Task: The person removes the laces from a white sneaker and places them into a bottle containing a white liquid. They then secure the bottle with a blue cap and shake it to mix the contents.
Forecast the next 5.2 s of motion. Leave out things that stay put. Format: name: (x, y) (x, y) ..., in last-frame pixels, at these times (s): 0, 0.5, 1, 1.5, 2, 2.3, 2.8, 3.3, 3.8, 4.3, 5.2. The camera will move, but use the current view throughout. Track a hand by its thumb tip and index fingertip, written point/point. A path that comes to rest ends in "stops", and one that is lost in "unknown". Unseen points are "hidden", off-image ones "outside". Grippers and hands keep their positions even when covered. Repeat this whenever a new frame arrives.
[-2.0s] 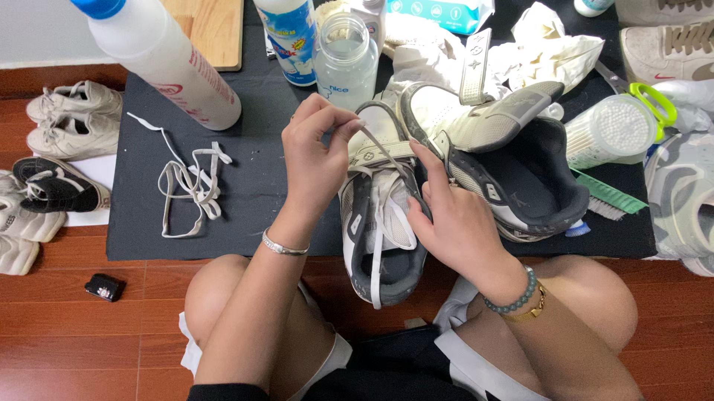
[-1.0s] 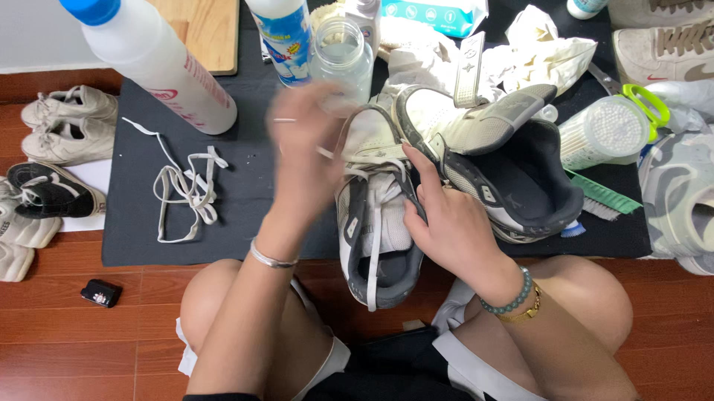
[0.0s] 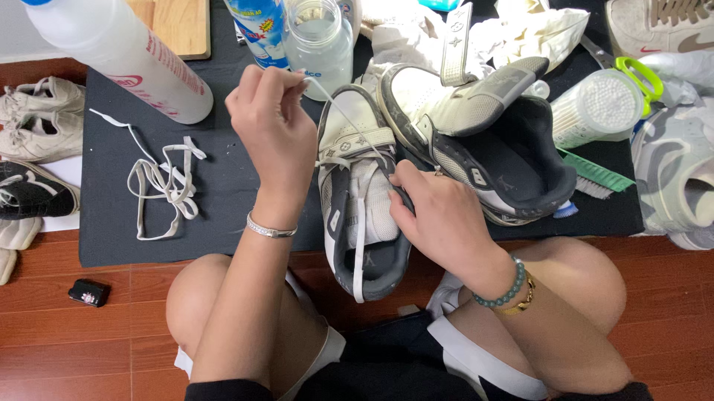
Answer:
white shoelace: (357, 162) (339, 168) (374, 208) (359, 217) (345, 222) (349, 214) (356, 214) (360, 204) (357, 195) (349, 178) (349, 209)
left hand: (298, 83)/(299, 83) (274, 118)/(265, 130) (339, 181)/(343, 150) (356, 213)/(352, 206) (337, 234)/(365, 195) (319, 162)/(315, 163) (357, 189)/(335, 187) (358, 166)/(345, 181) (356, 158)/(343, 158) (338, 142)/(324, 145) (377, 148)/(372, 144)
right hand: (392, 195)/(400, 185) (392, 196)/(395, 181) (391, 173)/(396, 163) (405, 204)/(380, 204) (363, 173)/(359, 162) (355, 169)/(358, 162) (358, 176)/(356, 167) (363, 158)/(364, 150) (364, 150)/(369, 144) (362, 138)/(358, 128) (359, 177)/(357, 154)

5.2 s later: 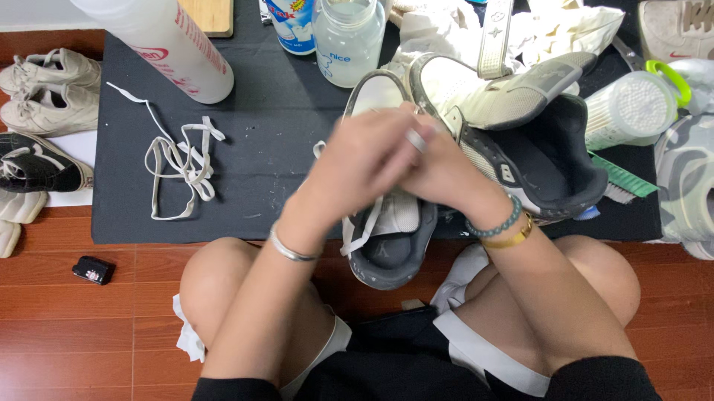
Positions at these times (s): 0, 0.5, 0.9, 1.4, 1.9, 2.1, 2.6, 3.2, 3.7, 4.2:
white and grey sneaker with strap: (388, 184) (404, 182) (393, 184) (394, 182) (395, 186) (393, 185) (392, 184) stops
white shoelace: (374, 195) (418, 140) (381, 151) (370, 152) (421, 165) (421, 161) (431, 190) (373, 213) (384, 193) (378, 187)
left hand: (411, 132)/(406, 128) (394, 150)/(390, 140) (360, 127)/(368, 116) (369, 130)/(369, 104) (381, 160)/(372, 147) (380, 157)/(371, 148) (365, 134)/(361, 134) (326, 245)/(320, 227) (376, 152)/(362, 156) (387, 155)/(401, 131)
right hand: (384, 163)/(384, 139) (457, 75)/(450, 33) (381, 142)/(373, 91) (377, 143)/(368, 142) (410, 94)/(398, 103) (417, 104)/(406, 114) (449, 115)/(438, 115) (427, 156)/(419, 142) (414, 155)/(412, 147) (412, 187)/(425, 144)

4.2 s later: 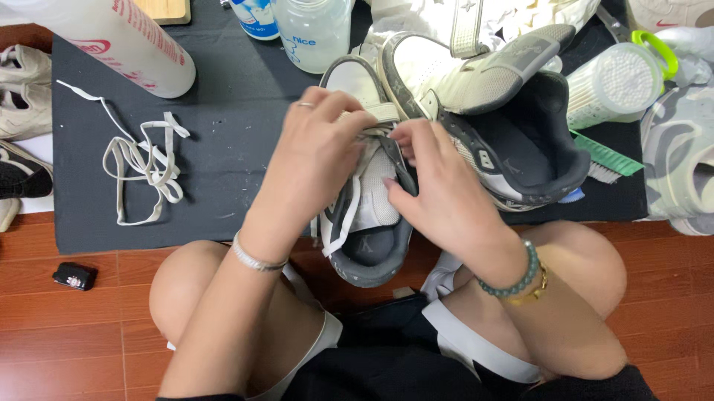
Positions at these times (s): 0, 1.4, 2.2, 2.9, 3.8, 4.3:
white shoelace: (351, 184) (355, 200) (361, 169) (352, 154) (342, 191) (362, 164)
left hand: (360, 149)/(372, 123) (379, 129)/(378, 123) (360, 114)/(348, 112) (342, 85)/(331, 89) (372, 124)/(413, 99) (363, 116)/(385, 110)
right hand: (388, 182)/(398, 135) (400, 180)/(418, 156) (404, 178)/(416, 160) stops

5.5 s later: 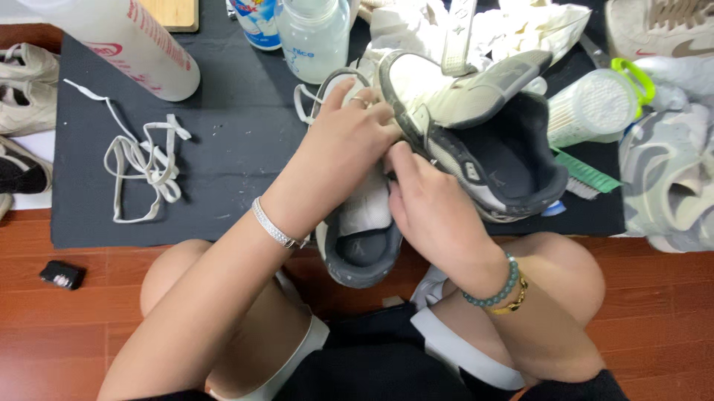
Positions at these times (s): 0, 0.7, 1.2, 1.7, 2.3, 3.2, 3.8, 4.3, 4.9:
white shoelace: (309, 111) (295, 115) (275, 128) (329, 145) (289, 177) stops
left hand: (377, 143)/(389, 141) outside/(107, 18) (362, 132)/(371, 128) (321, 18)/(330, 5) (322, 152)/(312, 119) (334, 128)/(316, 151) (324, 123)/(317, 142) (346, 174)/(303, 115) (344, 164)/(312, 106)
right hand: (391, 187)/(394, 165) (391, 187)/(389, 163) (385, 185)/(391, 164) (385, 187)/(385, 166) (367, 144)/(349, 114) (349, 132)/(335, 125) (326, 152)/(326, 127) (309, 156)/(318, 134) (301, 139)/(317, 128)

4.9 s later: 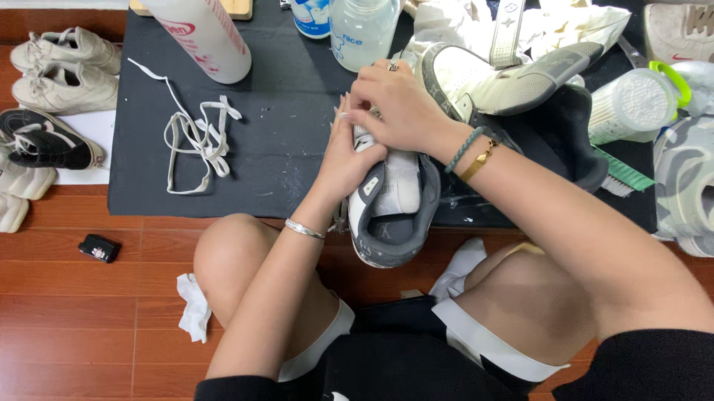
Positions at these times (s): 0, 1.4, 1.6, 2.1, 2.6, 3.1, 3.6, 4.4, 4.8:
white and grey sneaker with strap: (392, 167) (400, 169) (398, 167) (394, 165) (392, 165) (393, 160) (397, 160) (379, 178) (375, 184)
left hand: (383, 151)/(355, 94) (399, 146)/(345, 81) (389, 138)/(360, 82) (393, 138)/(387, 98) (387, 140)/(382, 117) (389, 123)/(413, 94) (395, 129)/(423, 105) (390, 139)/(397, 105) (406, 141)/(393, 116)
right hand: (349, 122)/(364, 113) (376, 120)/(391, 126) (372, 109)/(387, 116) (426, 80)/(433, 106) (506, 67)/(507, 92) (469, 90)/(469, 116) (432, 91)/(469, 56) (420, 125)/(420, 142) (415, 119)/(414, 142)

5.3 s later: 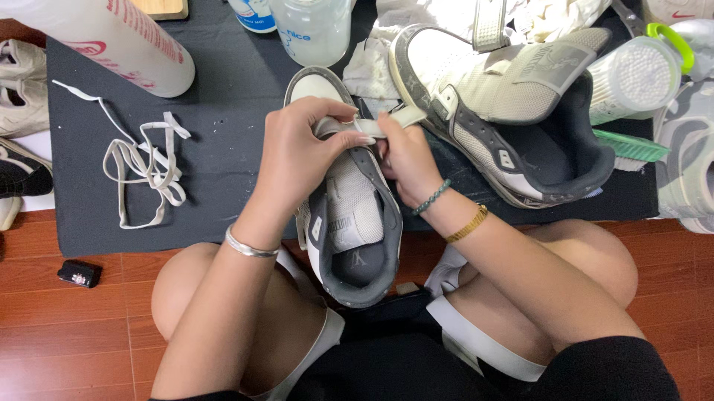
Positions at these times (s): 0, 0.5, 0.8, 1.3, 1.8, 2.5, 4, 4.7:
white and grey sneaker with strap: (344, 192) (338, 198) (333, 194) (337, 199) (336, 201) (332, 211) (340, 212) (338, 202)
left hand: (363, 136)/(347, 111) (349, 145)/(342, 114) (339, 125)/(333, 119) (355, 155)/(332, 136) (349, 155)/(338, 139) (322, 166)/(329, 155) (313, 145)/(287, 120) (262, 147)/(206, 104)
right hand: (385, 115)/(384, 146) (377, 113)/(383, 150) (369, 122)/(380, 155) (363, 123)/(363, 151) (362, 121)/(369, 146) (344, 170)/(336, 138) (314, 152)/(302, 106) (328, 164)/(312, 156)

